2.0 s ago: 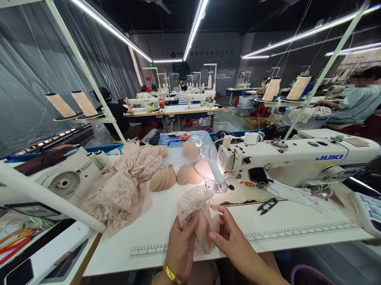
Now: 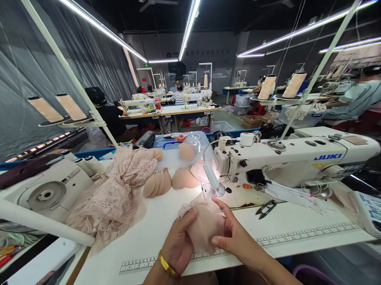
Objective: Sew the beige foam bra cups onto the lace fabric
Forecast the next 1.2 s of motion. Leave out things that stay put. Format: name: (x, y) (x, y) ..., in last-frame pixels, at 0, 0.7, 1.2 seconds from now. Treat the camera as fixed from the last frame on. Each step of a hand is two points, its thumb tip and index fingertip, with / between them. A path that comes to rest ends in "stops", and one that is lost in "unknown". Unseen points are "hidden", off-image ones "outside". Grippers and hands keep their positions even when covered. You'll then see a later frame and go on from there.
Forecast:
beige lace piece with foam cup: (204, 225) (214, 218) (216, 215)
left hand: (196, 210)/(202, 204) (213, 223)/(211, 222) (214, 218)/(214, 219)
right hand: (211, 239)/(211, 200) (230, 196)/(222, 205) (229, 191)/(222, 195)

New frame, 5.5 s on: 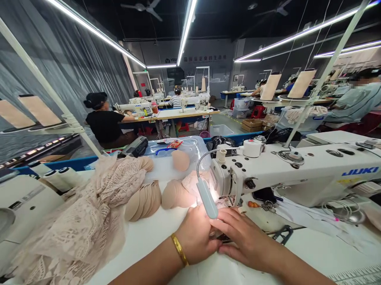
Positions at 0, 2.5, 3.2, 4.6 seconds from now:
beige lace piece with foam cup: (214, 230) (221, 220) (220, 216) hidden
left hand: (218, 237)/(223, 227) (206, 218)/(218, 221) (215, 230)/(220, 237) unknown
right hand: (223, 240)/(212, 224) (238, 209)/(230, 209) (239, 227)/(240, 236) (233, 218)/(231, 225)

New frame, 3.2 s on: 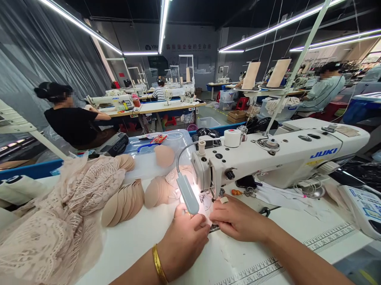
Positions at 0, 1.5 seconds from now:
right hand: (222, 217)/(223, 226) (217, 209)/(215, 216)

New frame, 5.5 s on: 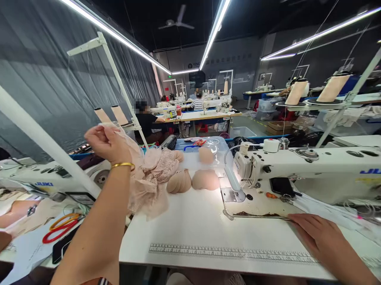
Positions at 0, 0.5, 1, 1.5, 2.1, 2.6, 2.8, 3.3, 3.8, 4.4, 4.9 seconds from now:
black thread snips: hidden (238, 223) (230, 220) (276, 215) (277, 212) stops
sheer beige lace panel: (126, 146) (212, 225) (213, 224) (225, 209) (238, 231) (236, 239) (225, 232) (224, 231) (228, 236) (203, 206) (206, 188)
beige foam bra cup: hidden hidden hidden hidden hidden hidden hidden (176, 182) (215, 211) (219, 194) (228, 201)
left hand: (105, 131)/(104, 126) (223, 223)/(221, 209) (218, 227)/(219, 204) (212, 208)/(216, 202) (230, 208)/(225, 213) (230, 205)/(220, 212) (214, 201)/(209, 199) (168, 173)/(169, 172) (208, 204)/(205, 207) (212, 193)/(205, 197) (220, 202)/(221, 209)

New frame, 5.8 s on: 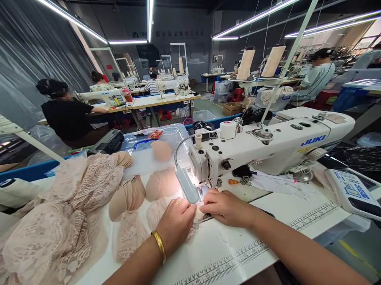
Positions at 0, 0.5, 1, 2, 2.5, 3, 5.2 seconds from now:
sheer beige lace panel: (161, 211) (164, 208) (199, 210) (167, 252) (174, 259) (176, 260) (206, 242)
beige foam bra cup: (198, 211) (201, 207) (201, 205) (175, 256) (193, 264) (197, 263) (201, 213)
left hand: (192, 211)/(197, 211) (196, 205)/(199, 206) (196, 201)/(201, 199) outside/(207, 271) (168, 243)/(170, 231) (175, 252)/(179, 236) (192, 232)/(196, 239)
right hand: (213, 206)/(209, 215) (212, 202)/(207, 208) (213, 200)/(207, 203) (180, 249)/(182, 216) (218, 281)/(218, 233) (214, 265)/(213, 219) (217, 197)/(208, 203)

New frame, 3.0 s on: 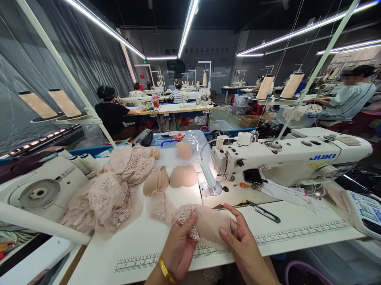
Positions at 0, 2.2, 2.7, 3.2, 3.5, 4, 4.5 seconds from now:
sheer beige lace panel: (196, 220) (216, 222) (219, 212) (218, 210) (219, 207) (221, 199) (220, 194)
beige foam bra cup: (211, 225) (214, 201) (215, 197) (215, 196) (216, 195) (217, 192) (217, 190)
left hand: (197, 212)/(199, 207) (206, 213)/(208, 218) (202, 202)/(209, 208) unknown
right hand: (224, 225)/(224, 204) (228, 192)/(220, 196) (228, 193)/(218, 195) (227, 205)/(224, 210) (229, 201)/(227, 207) (230, 194)/(223, 195) (230, 188)/(226, 190)

